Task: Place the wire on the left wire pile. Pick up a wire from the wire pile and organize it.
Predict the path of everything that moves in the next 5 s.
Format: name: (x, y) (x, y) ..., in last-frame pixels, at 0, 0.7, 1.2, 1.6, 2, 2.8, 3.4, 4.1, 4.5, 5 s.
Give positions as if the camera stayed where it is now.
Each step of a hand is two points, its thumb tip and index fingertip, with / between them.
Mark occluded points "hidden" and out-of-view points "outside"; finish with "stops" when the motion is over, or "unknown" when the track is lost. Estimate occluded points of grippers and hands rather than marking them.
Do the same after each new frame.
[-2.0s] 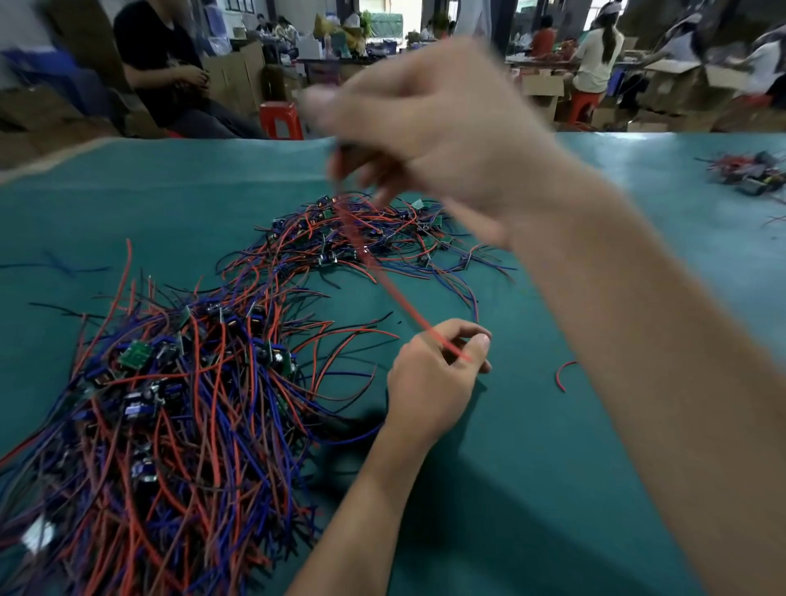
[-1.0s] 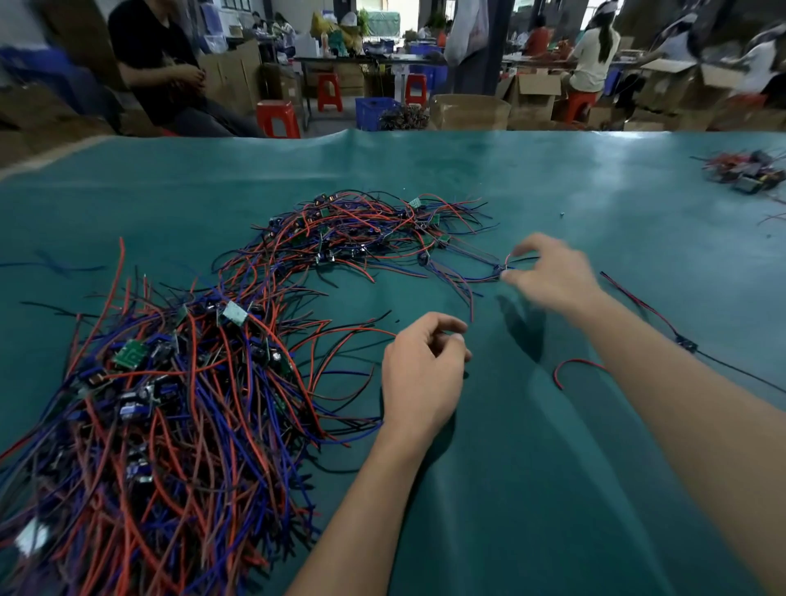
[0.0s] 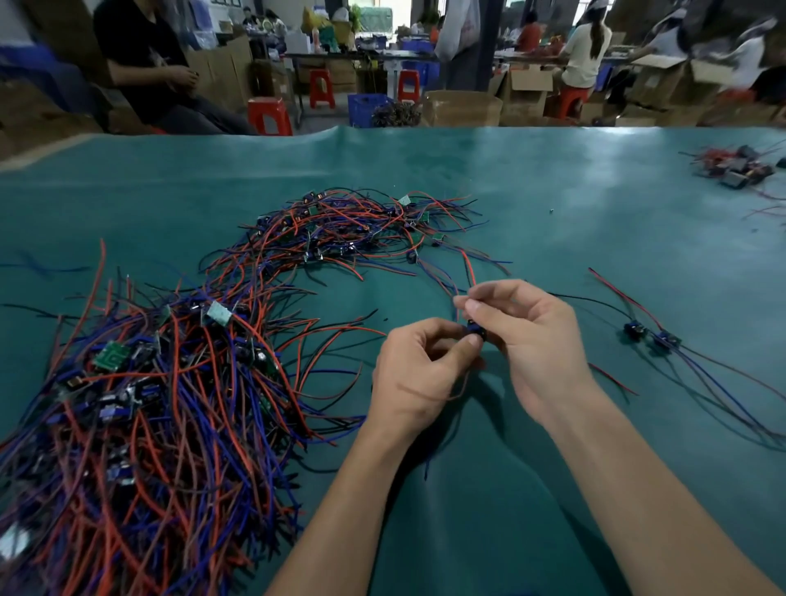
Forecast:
wired circuit board: (475, 328) (461, 318) (460, 309) (531, 231) hidden hidden hidden hidden hidden hidden
wired circuit board: hidden hidden hidden hidden hidden (359, 274) (192, 201) hidden hidden hidden
wired circuit board: hidden hidden hidden hidden hidden hidden hidden (463, 251) (464, 341) (474, 343)
left hand: (482, 333)/(479, 341) (455, 328)/(459, 338) (445, 325)/(455, 336) (478, 338)/(479, 342) (463, 334)/(464, 339) (455, 341)/(459, 336) (457, 341)/(462, 344) (442, 339)/(453, 337) (464, 323)/(465, 335) (498, 355)/(488, 348)
right hand: (466, 311)/(473, 296) (597, 281)/(610, 289) (442, 312)/(453, 343) (514, 206)/(513, 243) (324, 252)/(339, 252) (364, 288)/(382, 275) (222, 120)/(252, 164) (476, 262)/(475, 246) (467, 353)/(463, 324) (478, 322)/(482, 326)

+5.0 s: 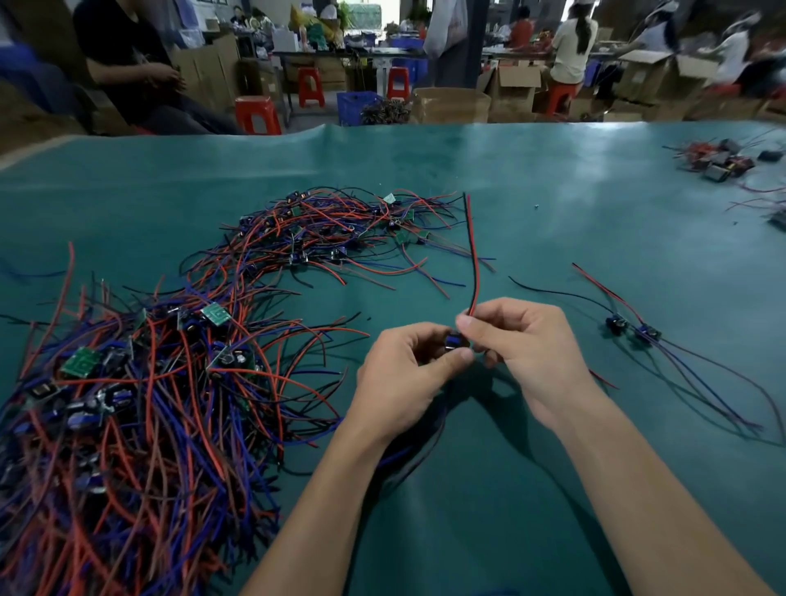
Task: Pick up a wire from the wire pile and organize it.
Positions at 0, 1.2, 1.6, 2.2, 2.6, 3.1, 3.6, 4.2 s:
wired circuit board: (456, 340) (523, 212) hidden hidden hidden hidden hidden hidden
wired circuit board: hidden hidden hidden (359, 270) (423, 333) (446, 326) (457, 320) (439, 307)
left hand: (479, 352)/(469, 344) (477, 346)/(477, 339) (462, 347)/(463, 352) (431, 338)/(439, 338) (410, 306)/(407, 309) (469, 353)/(435, 338) (451, 320)/(459, 349) (430, 316)/(439, 342)
right hand: (459, 319)/(462, 323) (501, 189)/(504, 206) unknown

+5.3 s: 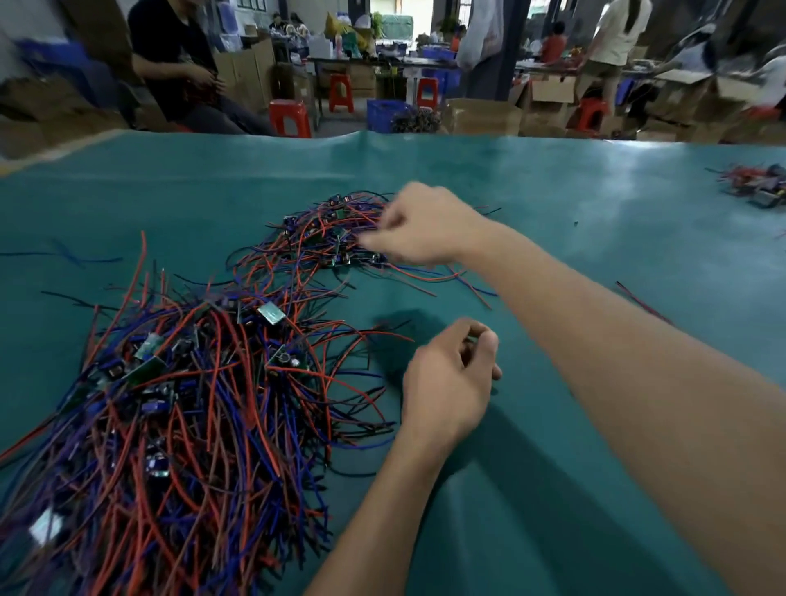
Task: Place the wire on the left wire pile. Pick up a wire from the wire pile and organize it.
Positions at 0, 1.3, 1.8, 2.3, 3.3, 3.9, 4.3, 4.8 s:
wired circuit board: hidden (511, 344) (523, 331) (495, 311) (246, 370) stops
wired circuit board: hidden hidden hidden hidden hidden (473, 289) (495, 332) (483, 330)
wired circuit board: hidden hidden hidden hidden hidden (452, 284) (486, 326) (513, 310)
left hand: (492, 334)/(494, 347) (499, 350)/(511, 361) (509, 351)/(512, 367) (486, 334)/(491, 345) (479, 351)/(494, 343) (467, 324)/(466, 322) (475, 347)/(474, 340) (472, 358)/(485, 329)
right hand: (360, 242)/(393, 251) (493, 313)/(494, 324) (528, 311)/(521, 316) (609, 300)/(595, 314) (407, 285)/(424, 282) (519, 315)/(534, 333) (497, 353)/(503, 359) (509, 325)/(505, 326)

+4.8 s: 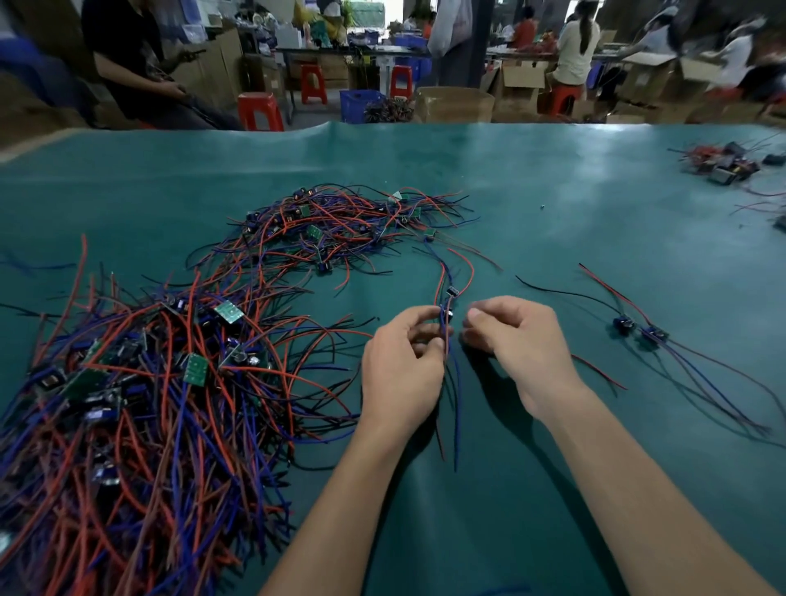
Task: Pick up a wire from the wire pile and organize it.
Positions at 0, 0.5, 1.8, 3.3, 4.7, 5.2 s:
wired circuit board: (446, 317) (441, 305) (452, 298) hidden hidden hidden
wired circuit board: (452, 291) (452, 291) (452, 291) (444, 305) (458, 313) (515, 240)
left hand: (435, 344)/(447, 315) (430, 338)/(436, 306) (440, 320)/(456, 330) (443, 324)/(449, 324) (455, 326)/(462, 340) (473, 331)/(479, 346)
right hand: (471, 311)/(467, 311) (496, 314)/(497, 299) (512, 282)/(501, 302) (456, 309)/(457, 300) (617, 285)/(625, 286) (498, 225)/(510, 215)

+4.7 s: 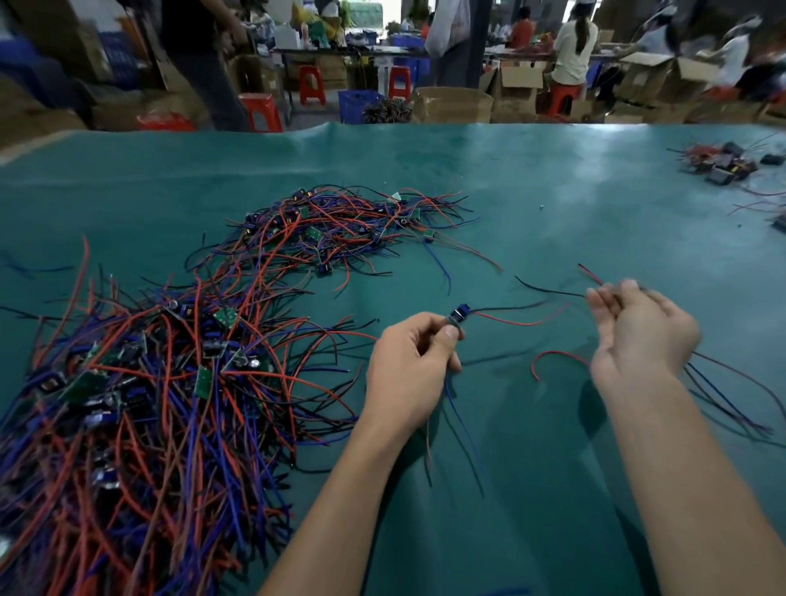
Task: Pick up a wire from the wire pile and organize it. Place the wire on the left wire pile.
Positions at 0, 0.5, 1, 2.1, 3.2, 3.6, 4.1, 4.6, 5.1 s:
wired circuit board: (459, 313) (516, 241) hidden hidden hidden hidden hidden hidden hidden
wired circuit board: hidden hidden hidden (459, 330) (456, 308) (569, 230) (204, 321) stops
wired circuit board: (427, 238) (427, 238) (427, 238) (427, 238) (427, 238) (427, 238) (426, 250) (424, 263) (437, 324)
left hand: (456, 326)/(463, 340) (475, 332)/(480, 347) (446, 342)/(450, 367) (450, 303)/(467, 328) (448, 324)/(460, 335) (487, 344)/(493, 351) (463, 336)/(472, 332) (434, 314)/(440, 317) (441, 331)/(437, 322)
right hand: (617, 285)/(626, 285) (499, 225)/(511, 215) (289, 214)/(291, 203) (463, 318)/(460, 292) (517, 285)/(509, 296) (547, 223)/(559, 220) (313, 221)/(333, 224) (446, 283)/(473, 296) (453, 337)/(462, 352)

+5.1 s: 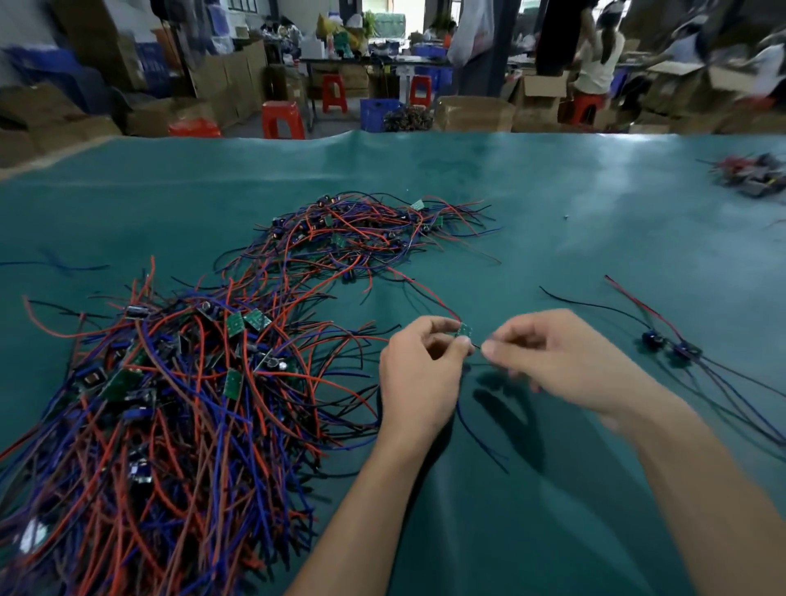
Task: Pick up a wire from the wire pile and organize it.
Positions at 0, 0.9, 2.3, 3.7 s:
wired circuit board: (464, 334) (485, 333) (466, 151) hidden
left hand: (466, 340)/(461, 331) (487, 344)/(499, 343) (493, 337)/(496, 359) (460, 306)/(460, 324)
right hand: (479, 347)/(487, 363) (492, 331)/(484, 338) (452, 88)/(443, 138) (497, 356)/(487, 356)

